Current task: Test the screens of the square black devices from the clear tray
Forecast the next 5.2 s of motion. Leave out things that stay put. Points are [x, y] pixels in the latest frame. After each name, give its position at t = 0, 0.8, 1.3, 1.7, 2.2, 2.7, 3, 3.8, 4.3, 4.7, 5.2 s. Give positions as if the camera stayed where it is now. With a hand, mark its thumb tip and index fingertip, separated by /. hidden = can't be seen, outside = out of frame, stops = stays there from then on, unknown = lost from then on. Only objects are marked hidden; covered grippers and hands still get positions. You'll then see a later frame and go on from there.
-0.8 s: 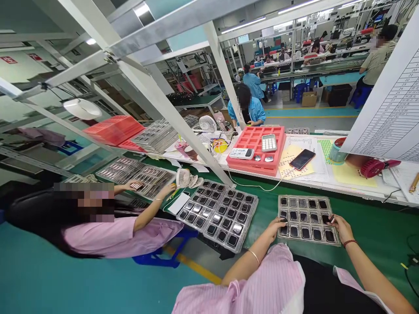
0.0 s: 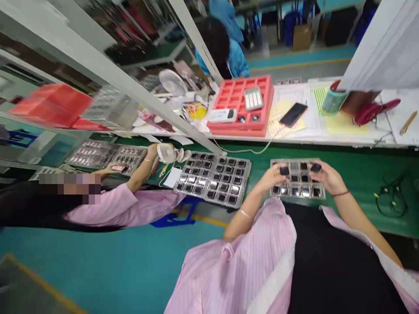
square black device: [284, 171] [295, 169] [295, 170] [295, 170] [295, 170] [299, 173] [300, 172] [290, 175] [295, 172] [298, 174] [331, 181]
square black device: [316, 167] [312, 171] [315, 171] [317, 170] [320, 170] [321, 173] [320, 172] [303, 176] [305, 176] [311, 175] [340, 183]
left hand: [289, 180]/[287, 166] [300, 169]/[299, 165] unknown
right hand: [318, 166]/[315, 163] [308, 172]/[304, 165] unknown

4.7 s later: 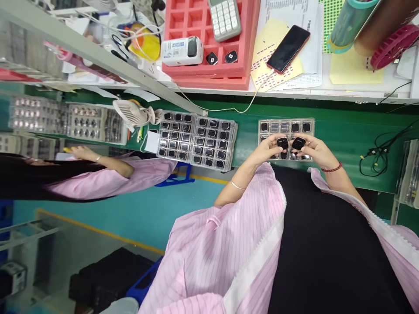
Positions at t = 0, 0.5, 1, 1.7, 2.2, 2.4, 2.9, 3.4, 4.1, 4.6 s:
square black device: [282, 143] [313, 150] [273, 133] [271, 139] stops
square black device: [299, 143] [328, 151] [286, 123] [283, 133] [281, 139] stops
square black device: [295, 127] [295, 127] [293, 132] [291, 139] [275, 149] [268, 154] [270, 150] [268, 151] [267, 154] [266, 156]
square black device: [306, 127] [306, 127] [306, 127] [303, 141] [303, 148] [284, 151] [285, 151] [284, 153] [285, 156] [284, 159]
left hand: [286, 149]/[286, 138] [317, 152]/[316, 145] [271, 134]/[272, 132] [288, 143]/[290, 140] [280, 153]/[282, 150] [265, 155]/[275, 147] [267, 149]/[275, 144] [270, 156]/[274, 146] [270, 156]/[273, 150] [269, 157]/[271, 152]
right hand: [297, 149]/[293, 137] [328, 155]/[320, 147] [287, 122]/[285, 123] [300, 142]/[302, 139] [298, 148]/[300, 144] [285, 153]/[282, 144] [283, 152]/[281, 144] [277, 158]/[278, 146] [276, 157]/[277, 152] [276, 160]/[277, 155]

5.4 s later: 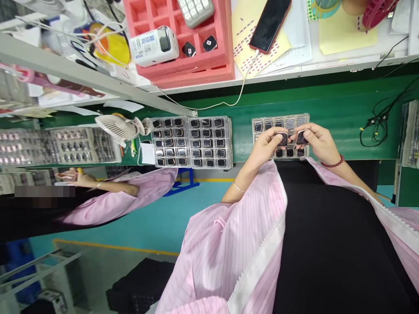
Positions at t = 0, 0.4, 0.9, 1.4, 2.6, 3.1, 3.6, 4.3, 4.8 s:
square black device: [282, 139] [287, 138] [289, 140] [244, 148] [213, 158] [241, 151] [288, 144] [270, 134] [269, 133]
square black device: [302, 138] [310, 136] [308, 140] [265, 150] [231, 160] [259, 150] [306, 139] [288, 131] [290, 130]
left hand: [285, 134]/[288, 131] [296, 140]/[294, 132] [296, 146]/[296, 134] [248, 154]/[254, 138] [213, 157]/[223, 154] [245, 150]/[250, 147] [297, 143]/[297, 139] [279, 143]/[278, 125] [279, 136]/[278, 125]
right hand: [299, 132]/[295, 131] [305, 140]/[302, 131] [304, 150]/[300, 133] [258, 154]/[261, 140] [226, 160]/[227, 153] [256, 149]/[253, 144] [305, 138]/[298, 135] [287, 139]/[281, 121] [287, 134]/[280, 123]

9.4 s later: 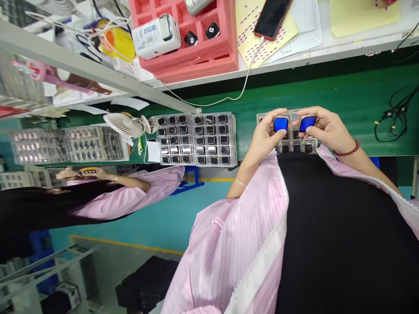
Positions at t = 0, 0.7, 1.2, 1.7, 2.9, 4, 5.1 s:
square black device: [308, 123] [305, 126] [310, 128] [308, 125] [307, 128] [304, 131] [311, 119]
left hand: [289, 132]/[288, 110] [291, 127]/[288, 122] [286, 121]/[289, 123] [288, 131]/[290, 116] [289, 133]/[289, 117] [289, 137]/[289, 116] [272, 120]/[289, 115]
right hand: [300, 133]/[296, 117] [301, 130]/[294, 121] [298, 129]/[298, 127] [298, 136]/[298, 123] [301, 139]/[296, 125] [299, 143]/[293, 125] [320, 115]/[297, 123]

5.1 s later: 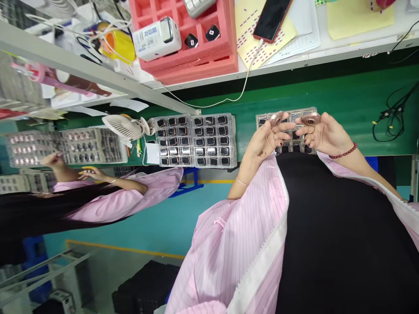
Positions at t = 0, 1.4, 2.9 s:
square black device: [276, 119] [288, 130] [286, 132]
square black device: [310, 119] [310, 128] [309, 132]
left hand: [272, 119]/[289, 115] [292, 135]/[293, 117] [291, 136]/[292, 123]
right hand: [319, 114]/[297, 123] [300, 139]/[299, 126] [301, 141]/[298, 130]

